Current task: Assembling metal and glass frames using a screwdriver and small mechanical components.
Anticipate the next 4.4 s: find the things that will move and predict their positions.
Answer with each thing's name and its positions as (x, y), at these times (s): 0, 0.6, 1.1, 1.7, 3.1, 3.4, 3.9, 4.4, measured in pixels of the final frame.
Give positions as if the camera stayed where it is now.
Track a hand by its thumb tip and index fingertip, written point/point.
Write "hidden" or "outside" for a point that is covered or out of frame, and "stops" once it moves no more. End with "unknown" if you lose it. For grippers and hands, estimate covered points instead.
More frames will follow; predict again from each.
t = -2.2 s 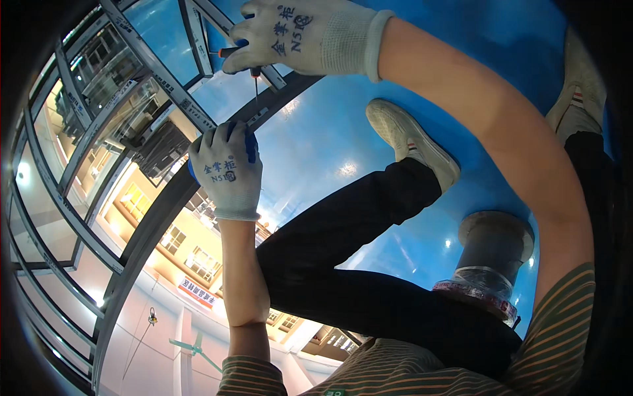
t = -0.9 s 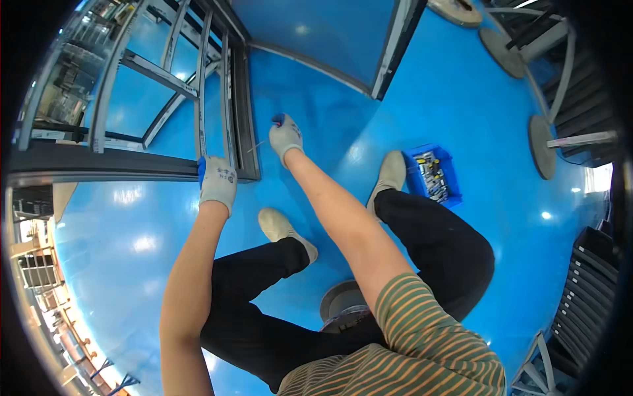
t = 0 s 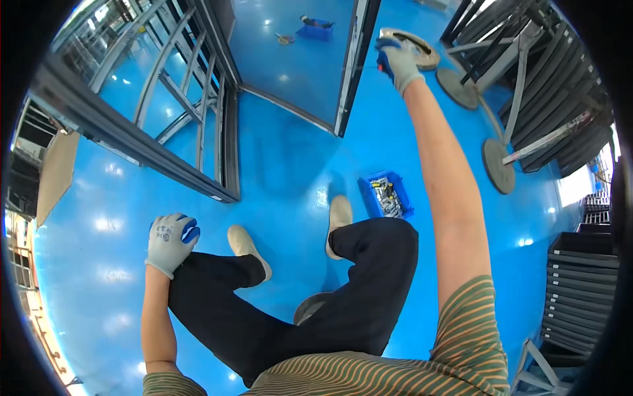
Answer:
hinged mesh screen sash: (295, 54) outside outside outside outside outside hidden hidden
left hand: (197, 237)/(195, 227) (200, 177)/(195, 174) (197, 154)/(190, 153) (194, 157)/(189, 153) unknown
right hand: (381, 52)/(377, 51) (302, 92)/(314, 74) (212, 128)/(215, 104) (189, 140)/(192, 115) (191, 151)/(197, 123) (192, 150)/(197, 123) (195, 148)/(202, 122) (209, 140)/(216, 117)

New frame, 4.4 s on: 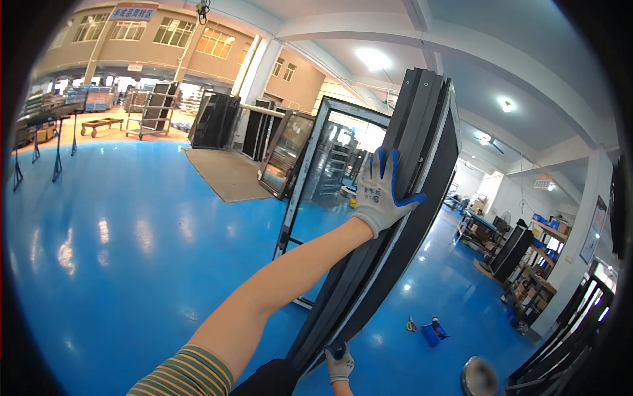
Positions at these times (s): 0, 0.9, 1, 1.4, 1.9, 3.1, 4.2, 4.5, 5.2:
black and orange T-handle screwdriver: hidden hidden hidden hidden (226, 390) (275, 386) (278, 381) (268, 392) (272, 385)
hinged mesh screen sash: (415, 223) (337, 356) stops
left hand: (416, 196)/(390, 150) (309, 316)/(309, 301) (313, 318)/(315, 302) (317, 310)/(325, 310) (315, 308)/(320, 322) (323, 299)/(326, 325) (322, 302)/(324, 330) (325, 316)/(324, 338) (317, 342)/(313, 359)
right hand: (328, 351)/(343, 344) outside outside outside (237, 392)/(230, 391) (287, 382)/(295, 380) (287, 375)/(300, 378) (279, 386)/(285, 384) (283, 381)/(284, 378)

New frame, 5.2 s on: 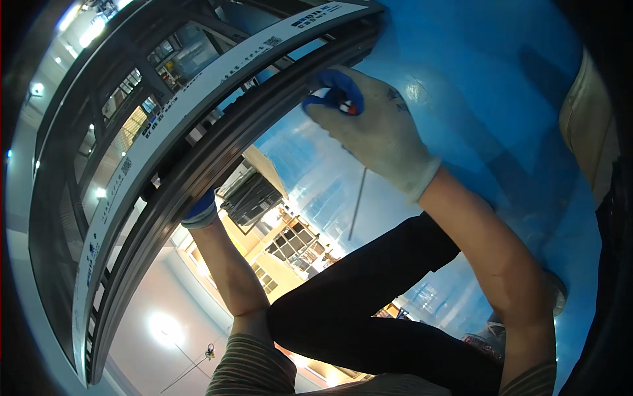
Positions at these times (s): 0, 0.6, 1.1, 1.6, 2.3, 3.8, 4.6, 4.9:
black and orange T-handle screwdriver: (356, 121) (374, 29) hidden outside (242, 6) (233, 69) (230, 44) (212, 42)
hinged mesh screen sash: (124, 104) (100, 151) hidden hidden hidden hidden hidden hidden
right hand: (317, 108)/(319, 94) (293, 36)/(335, 29) unknown

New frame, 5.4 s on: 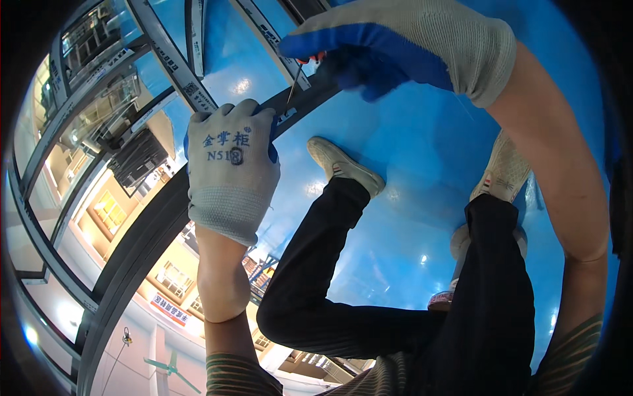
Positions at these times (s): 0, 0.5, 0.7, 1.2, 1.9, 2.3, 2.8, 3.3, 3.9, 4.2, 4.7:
black and orange T-handle screwdriver: (309, 56) (301, 52) (301, 68) (314, 60) (305, 59) (286, 81) (286, 90) (285, 100) (296, 91) (293, 81) (294, 76)
left hand: (253, 140)/(263, 121) (257, 145)/(264, 120) (260, 151)/(265, 123) (261, 159)/(268, 128) (260, 152)/(266, 126) (255, 124)/(252, 107) (252, 111)/(246, 103) (254, 113)/(248, 103) (251, 125)/(250, 108) (259, 131)/(249, 96) (248, 128)/(252, 112)
right hand: (310, 70)/(286, 60) (318, 47)/(298, 39) (304, 51)/(305, 57) (301, 39)/(299, 40) (321, 50)/(298, 32) (326, 35)/(305, 17) (317, 41)/(306, 23) (309, 37)/(297, 28) (335, 48)/(311, 32) (323, 33)/(301, 23) (294, 17)/(299, 33)

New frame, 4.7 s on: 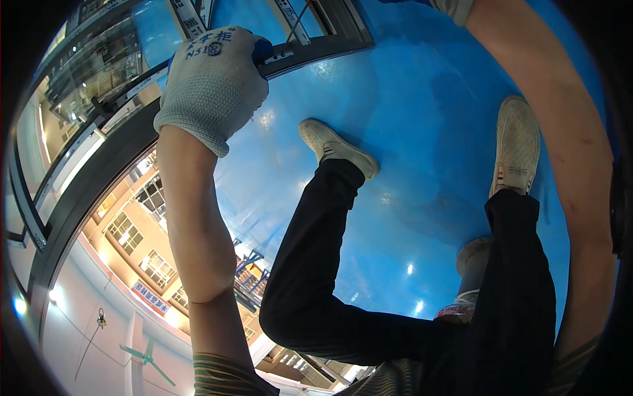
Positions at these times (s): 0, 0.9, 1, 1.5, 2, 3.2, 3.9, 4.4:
black and orange T-handle screwdriver: (301, 16) (313, 18) (296, 8) (305, 16) (299, 15) outside outside outside
left hand: (240, 73)/(248, 59) (263, 80)/(258, 42) (245, 80)/(239, 42) (259, 78)/(251, 43) (257, 78)/(247, 43) (234, 78)/(243, 70) (246, 75)/(254, 66) (247, 75)/(254, 68)

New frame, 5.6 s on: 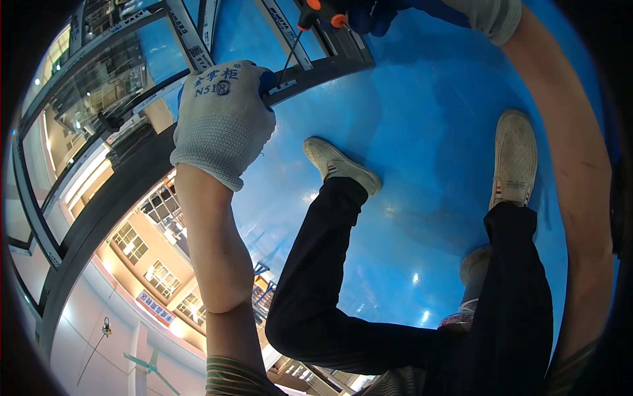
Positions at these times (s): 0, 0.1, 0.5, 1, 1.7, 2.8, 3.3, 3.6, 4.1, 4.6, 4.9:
black and orange T-handle screwdriver: (309, 16) (306, 14) (313, 15) (303, 11) (325, 15) (298, 12) (305, 14) (314, 15) (312, 16) (302, 16) (304, 15)
left hand: (252, 113)/(251, 77) (253, 110)/(255, 79) (255, 110)/(256, 80) (252, 116)/(251, 81) (268, 97)/(276, 88) (251, 112)/(251, 78) (251, 116)/(251, 80) (256, 113)/(255, 79) (255, 110)/(257, 82) (249, 97)/(258, 87) (253, 97)/(259, 91)
right hand: outside outside outside outside (336, 17)/(330, 4) outside outside outside outside outside (356, 16)/(327, 3)

